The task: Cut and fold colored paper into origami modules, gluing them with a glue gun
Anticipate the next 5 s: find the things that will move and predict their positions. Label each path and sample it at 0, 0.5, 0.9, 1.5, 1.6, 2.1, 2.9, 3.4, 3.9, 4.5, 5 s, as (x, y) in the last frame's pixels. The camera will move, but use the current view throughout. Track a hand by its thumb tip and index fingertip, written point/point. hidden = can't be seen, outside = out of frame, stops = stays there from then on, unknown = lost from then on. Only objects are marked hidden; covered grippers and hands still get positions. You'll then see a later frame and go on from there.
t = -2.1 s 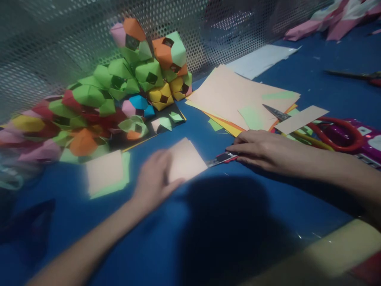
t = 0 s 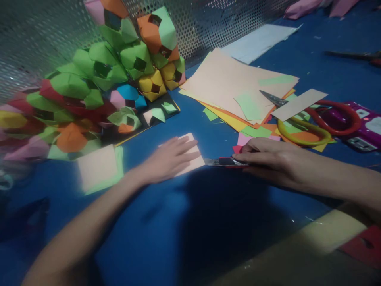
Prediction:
red and black utility knife: (231, 162) (229, 167) (226, 171) (225, 176) (225, 177) (219, 177) (210, 180) (203, 182) (197, 184) (229, 149) hidden
right hand: (247, 169)/(230, 165) (241, 175)/(232, 172) (237, 177)/(237, 177) unknown

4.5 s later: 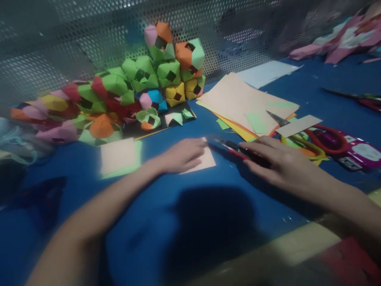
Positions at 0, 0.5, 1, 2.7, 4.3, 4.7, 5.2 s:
red and black utility knife: (239, 152) hidden hidden (255, 150) stops
small folded peach paper: (198, 157) (196, 153) (192, 152) (184, 151) hidden (123, 154) (131, 153)
left hand: (204, 163)/(205, 159) (194, 156)/(196, 146) (187, 160)/(184, 143) (176, 153)/(173, 142) unknown
right hand: (245, 161)/(234, 151) (219, 144)/(213, 142) (208, 148)/(207, 150) (197, 138)/(191, 135) (187, 156)/(187, 152) (184, 161)/(185, 157) (183, 165)/(184, 161)

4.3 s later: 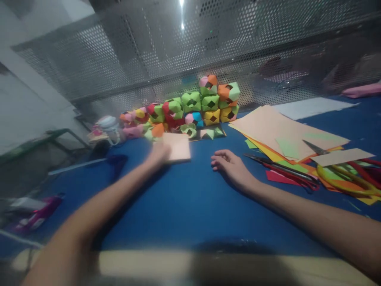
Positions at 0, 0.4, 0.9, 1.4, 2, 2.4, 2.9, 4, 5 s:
small folded peach paper: hidden (164, 151) (169, 153) (172, 151) (162, 152) stops
light green paper scrap: (288, 148) (288, 148) (288, 148) (288, 148) (288, 148) (288, 146) (289, 142) (373, 148) (372, 149)
stack of large peach and orange sheets: (281, 133) (281, 133) (281, 133) (281, 133) (281, 133) (281, 133) (281, 133) (281, 133) (277, 124)
right hand: (213, 156)/(214, 155) (210, 160)/(211, 159) (209, 162)/(209, 162) (209, 163)/(208, 163) (233, 156)/(228, 158) (268, 136)/(272, 139) (280, 149)/(293, 148) (349, 126)/(346, 120) (286, 135)/(281, 141)

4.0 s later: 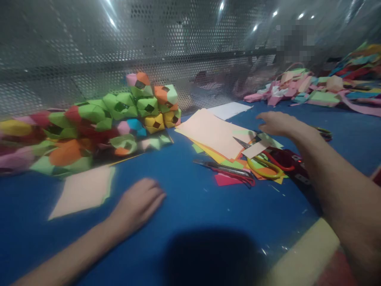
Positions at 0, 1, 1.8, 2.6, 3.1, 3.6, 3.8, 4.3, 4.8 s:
large yellow paper sheet: (213, 154) (213, 154) (213, 154) (213, 154) (201, 136) (205, 139) (207, 140) (210, 142) (202, 143)
stack of large peach and orange sheets: (214, 133) (214, 129) (213, 127) (215, 127) (216, 127) (216, 125) (217, 124) (222, 126) (223, 126)
left hand: (162, 196)/(163, 198) (162, 196)/(161, 199) (162, 196)/(162, 199) (161, 196)/(162, 199) (162, 196)/(163, 199) (162, 193)/(162, 197) (176, 176)/(173, 180) (201, 133)/(202, 138) unknown
right hand: (256, 126)/(253, 121) (222, 138)/(220, 144) (216, 144)/(213, 146) (221, 148)/(218, 151) (221, 145)/(217, 142) unknown

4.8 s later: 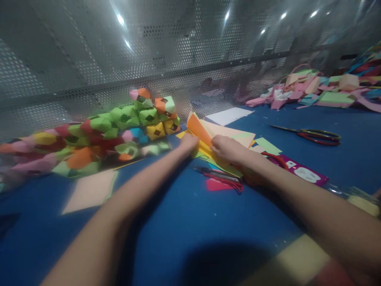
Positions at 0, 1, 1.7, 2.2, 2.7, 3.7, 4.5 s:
red and black utility knife: (220, 177) (220, 177) hidden hidden hidden (217, 155) (200, 169)
large yellow paper sheet: (196, 149) (173, 153) (130, 173) (142, 203) (149, 204) (157, 225) (191, 209)
stack of large peach and orange sheets: (217, 133) (220, 135) (215, 141) stops
right hand: (214, 148)/(214, 151) (212, 158)/(207, 160) (185, 149)/(174, 175) (188, 182)/(181, 168) (189, 184)/(173, 168) (211, 152)/(216, 154) (200, 164)/(200, 168)

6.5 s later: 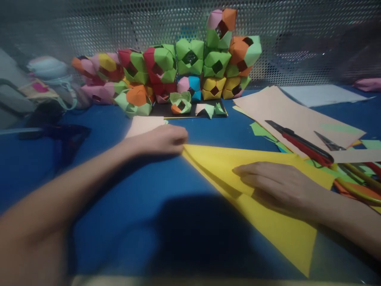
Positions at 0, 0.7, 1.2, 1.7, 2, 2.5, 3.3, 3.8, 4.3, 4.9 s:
right hand: (251, 186)/(242, 186) (252, 190)/(238, 188) (255, 192)/(242, 190) (255, 193)/(244, 193) (257, 194)/(243, 195) (259, 196)/(244, 196) (257, 197)/(251, 202) (259, 201)/(253, 205) (260, 200)/(254, 206) (259, 199)/(258, 207)

